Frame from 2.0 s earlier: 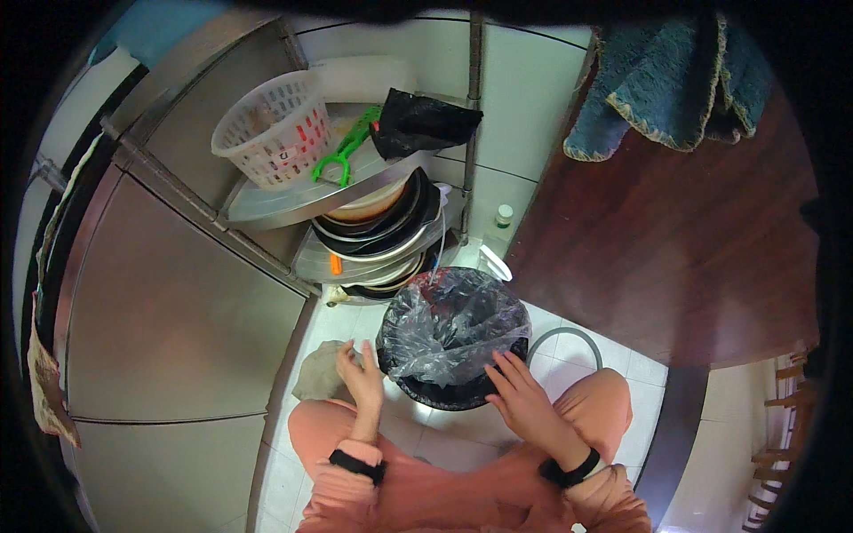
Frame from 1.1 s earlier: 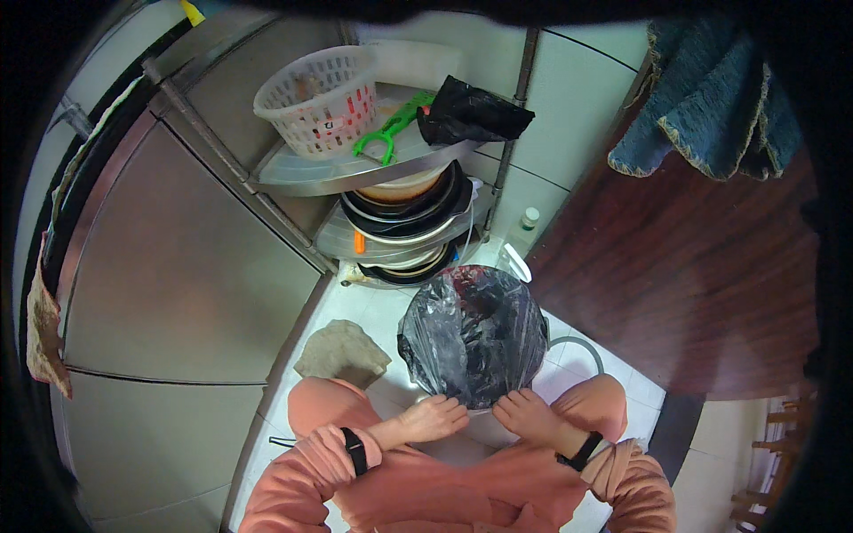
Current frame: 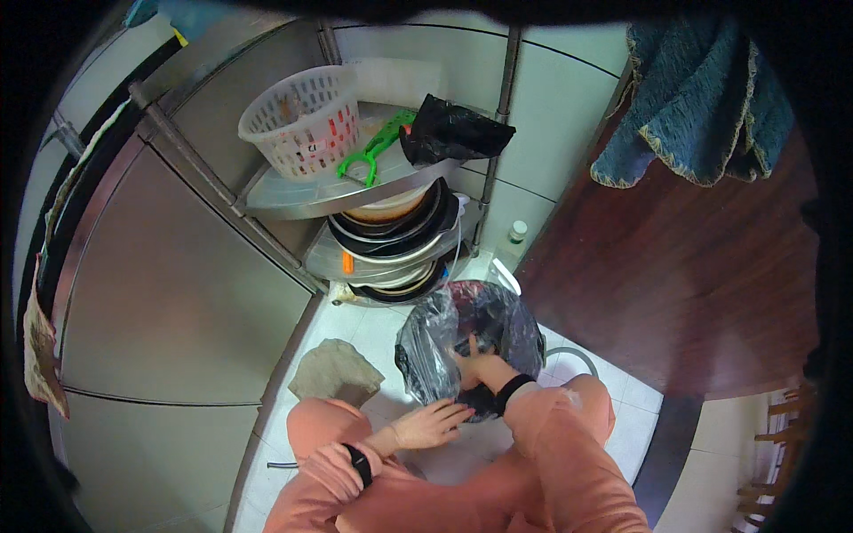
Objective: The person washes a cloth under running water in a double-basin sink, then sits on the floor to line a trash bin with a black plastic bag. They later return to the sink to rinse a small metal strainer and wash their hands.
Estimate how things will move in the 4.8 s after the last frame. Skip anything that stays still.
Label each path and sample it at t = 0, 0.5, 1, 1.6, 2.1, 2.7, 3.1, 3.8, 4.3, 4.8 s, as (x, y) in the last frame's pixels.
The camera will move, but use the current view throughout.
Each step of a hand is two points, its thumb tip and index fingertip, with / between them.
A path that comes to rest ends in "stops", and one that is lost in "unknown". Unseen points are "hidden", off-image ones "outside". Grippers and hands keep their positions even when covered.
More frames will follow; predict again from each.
round trash bin: (471, 352) (474, 371) (476, 370) (475, 372) (477, 371) (475, 369) (467, 361) stops
black plastic bin liner: (469, 346) (474, 365) (476, 362) (476, 370) (476, 370) (474, 367) (466, 358) (468, 359) (456, 356) (450, 357)
left hand: (448, 437)/(451, 430) (442, 450)/(446, 445) (441, 448)/(448, 441) (438, 445)/(441, 438) (434, 447)/(436, 443) (402, 449)/(409, 434) (398, 350)/(393, 355) (438, 365)/(444, 356) (445, 366)/(432, 340) (425, 371)/(426, 352)
right hand: (467, 373)/(461, 354) (470, 405)/(472, 395) (451, 376)/(463, 365) (503, 431)/(498, 421) (500, 452)/(499, 448) (507, 456)/(508, 449) (519, 396)/(541, 377) (513, 402)/(523, 389) stops

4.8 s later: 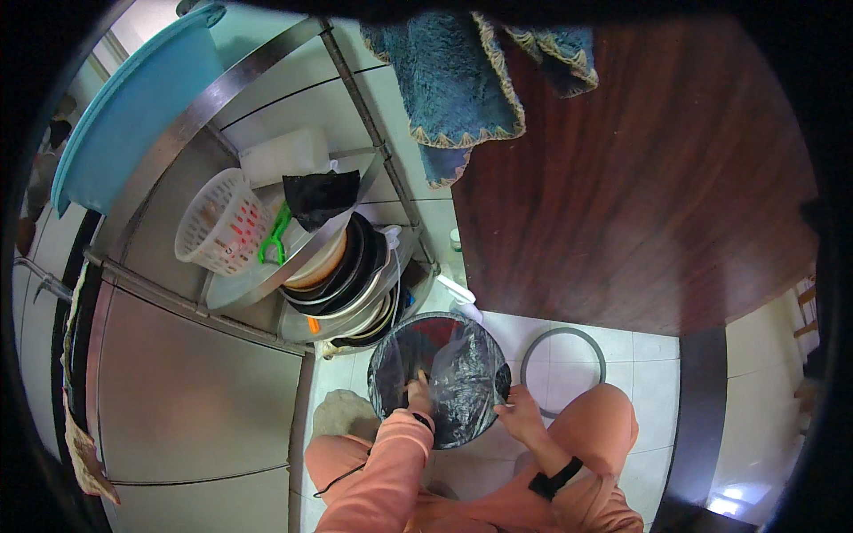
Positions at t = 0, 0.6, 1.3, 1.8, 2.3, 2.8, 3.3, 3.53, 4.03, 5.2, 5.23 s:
round trash bin: (439, 380) (439, 380) (439, 379) (439, 379) (439, 379) (439, 379) (439, 379) (440, 380) (467, 382) (456, 368) (456, 369)
black plastic bin liner: (441, 376) (438, 375) (433, 375) (433, 375) (435, 382) (446, 378) (446, 378) (446, 378) (469, 381) (457, 368) (457, 368)
grey plastic bin rim ring: (562, 370) (562, 370) (562, 370) (562, 370) (572, 366) (577, 317) (422, 381) (426, 381) (455, 379) (455, 369) (454, 370)
white spray nozzle with tube: (392, 240) (392, 240) (392, 240) (392, 240) (392, 240) (392, 240) (392, 240) (392, 240) (392, 240) (416, 248) (421, 249)
left hand: (427, 394)/(425, 376) (456, 374)/(450, 361) (476, 385)/(450, 368) (455, 393)/(449, 380) (472, 404)/(463, 383) (406, 378)/(407, 362) (371, 352)/(374, 353) (378, 355)/(378, 353) (404, 362)/(405, 365) (396, 302)/(407, 293) (394, 310)/(405, 301)
right hand: (497, 407)/(507, 394) (495, 407)/(507, 394) (537, 404)/(542, 391) (600, 410)/(607, 414) (607, 401)/(618, 398) (680, 319)/(686, 308) (501, 356)/(513, 344) (493, 341)/(509, 336) (505, 325)/(516, 328) stops

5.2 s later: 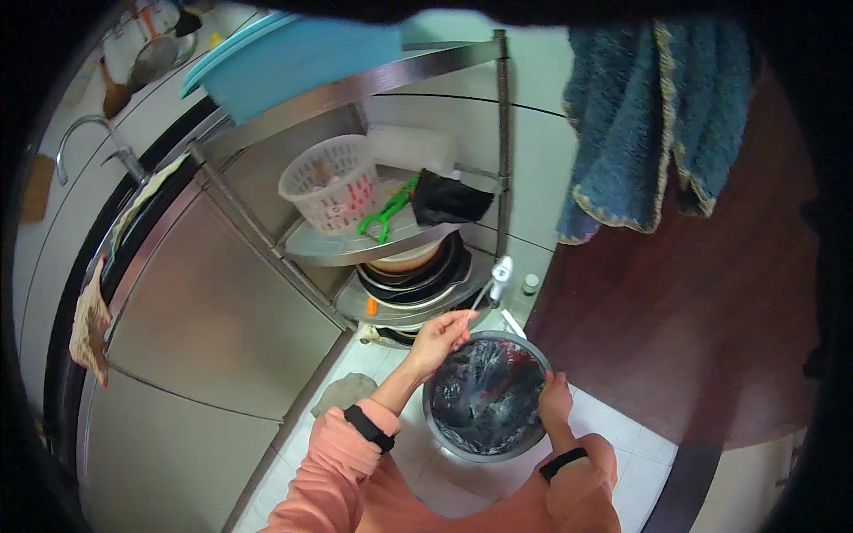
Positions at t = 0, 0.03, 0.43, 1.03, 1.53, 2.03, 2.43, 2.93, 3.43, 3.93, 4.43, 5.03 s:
white spray nozzle with tube: (498, 277) (503, 280) (491, 359) (594, 363) (479, 196) (457, 180) (450, 189) hidden hidden hidden (457, 180) (457, 180)
small black plastic packet: (448, 200) (448, 200) (448, 200) (448, 200) (442, 203) (384, 220) (388, 220) (387, 220) (396, 215) (398, 223) (396, 217) (420, 202)
clean white mesh strainer net: hidden hidden hidden hidden hidden hidden hidden hidden (468, 181) (468, 176) (497, 180) (523, 236)
left hand: (466, 318)/(477, 313) (463, 323)/(474, 319) (420, 382)/(436, 380) (409, 307)/(408, 278) (440, 209)/(425, 197) (378, 233)/(370, 224) (379, 233)/(370, 231) (376, 233)/(370, 227) (384, 229)/(370, 219) (385, 231)/(367, 223) (383, 224)/(366, 217) (418, 214)/(394, 192)
right hand: (547, 373)/(553, 380) (547, 373)/(553, 380) (538, 387)/(558, 343) (595, 383)/(607, 351) (486, 218)/(482, 177) (473, 191)/(459, 166) (458, 196)/(461, 170) (460, 188)/(461, 180) (498, 176)/(504, 171) (483, 177)/(483, 166) (508, 188)/(509, 173) (531, 236)/(541, 231)

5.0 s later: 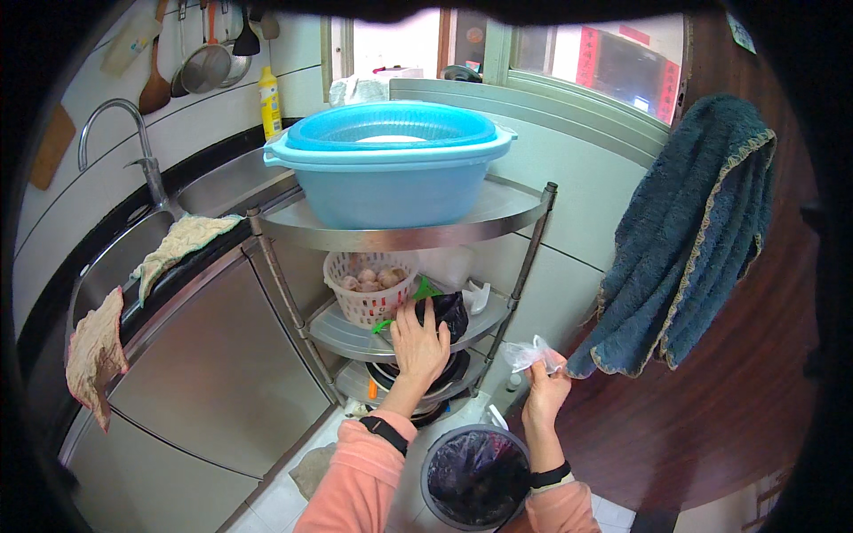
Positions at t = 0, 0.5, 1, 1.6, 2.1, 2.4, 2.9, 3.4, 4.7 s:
small black plastic packet: (446, 314) (437, 305) (467, 310) (459, 311) (455, 312) (458, 321) (448, 314) (448, 314) hidden
clean white mesh strainer net: (529, 354) (502, 365) (525, 412) (516, 374) (521, 371) (543, 404) (504, 436) outside (144, 408)
left hand: (443, 325)/(426, 301) (441, 334)/(432, 309) (469, 328)/(453, 308) (466, 328)/(451, 308) (442, 326)/(443, 321) (461, 298)/(452, 263) (485, 416)/(490, 392) outside (118, 387)/(116, 371)
right hand: (537, 356)/(544, 351) (512, 364)/(517, 362) (534, 409)/(539, 405) (527, 370)/(528, 374) (532, 369)/(522, 371) (553, 406)/(546, 406) (532, 426)/(532, 428) outside (184, 311)/(190, 310)

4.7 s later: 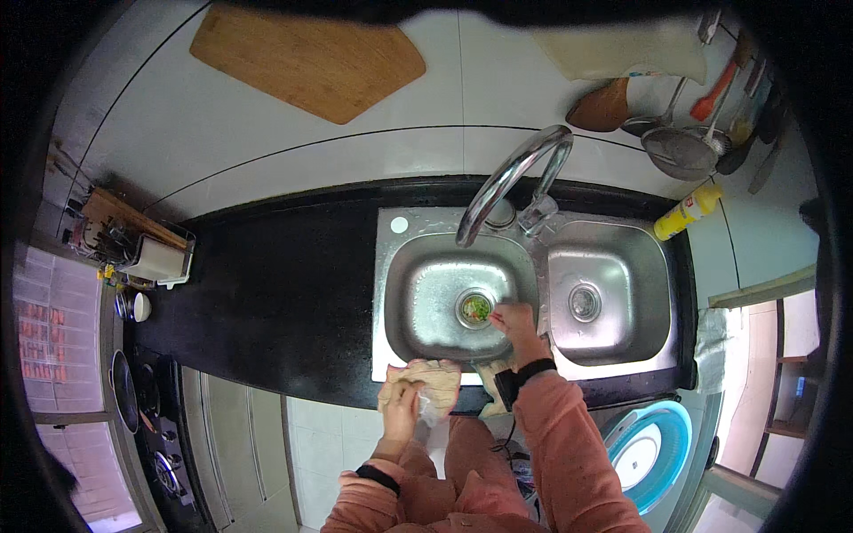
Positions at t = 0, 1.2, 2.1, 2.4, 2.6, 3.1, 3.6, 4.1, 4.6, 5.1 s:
clean white mesh strainer net: (426, 408) (339, 362) stops
used mesh net with food scraps: (475, 309) (477, 309) (474, 315) (475, 313) (478, 322) (483, 318) (473, 314) (478, 297) (493, 343) (533, 402)
left hand: (417, 396)/(420, 387) (325, 366)/(315, 355) (465, 345)/(468, 339) (473, 334)/(474, 337) (474, 313)/(474, 313) (467, 314)/(468, 314) (468, 318)/(469, 314) (461, 294)/(459, 290) (506, 318)/(509, 313) (418, 339)/(426, 320)
right hand: (488, 320)/(493, 320) (466, 341)/(475, 325) (472, 317)/(476, 315) (472, 309)/(480, 300) (475, 320)/(484, 321) (483, 324)/(481, 323) (478, 314)/(477, 319) (496, 301)/(499, 299) (506, 328)/(509, 324) (551, 413)/(556, 400)

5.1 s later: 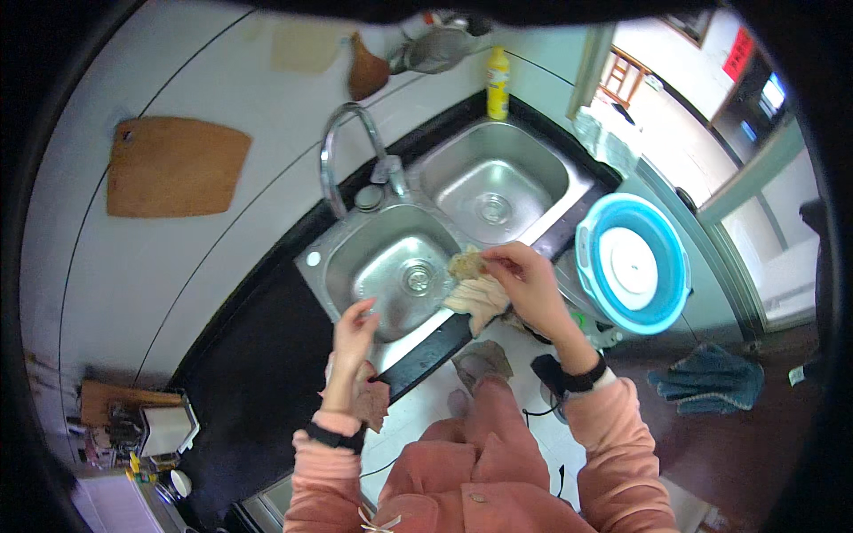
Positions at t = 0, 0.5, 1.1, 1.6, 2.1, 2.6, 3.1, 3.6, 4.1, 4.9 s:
clean white mesh strainer net: (334, 374) (334, 374) (335, 374) (334, 376) (329, 379) (305, 359) (327, 331) (303, 376) (357, 359) (369, 376)
used mesh net with food scraps: (465, 265) (606, 387) hidden hidden hidden hidden hidden hidden hidden hidden
small metal sink strainer: (418, 278) (418, 278) (418, 278) (418, 278) (427, 285) (404, 276) (352, 297) (387, 356) (388, 360) (390, 365)
left hand: (377, 316)/(373, 300) (349, 385)/(348, 373) (341, 390)/(338, 382) (349, 382)/(328, 384) (335, 389)/(335, 394) (319, 374)/(321, 373) (341, 332)/(342, 336) (307, 377)/(313, 380) (378, 366)/(372, 372) (372, 394)/(373, 399)
right hand: (492, 266)/(486, 254) (617, 393)/(616, 389) (592, 388)/(596, 384) (428, 270)/(436, 272) (440, 294)/(440, 294) (409, 281)/(411, 279) (379, 287)/(378, 293) (413, 365)/(409, 362) (376, 364)/(381, 358) (396, 348)/(398, 349)

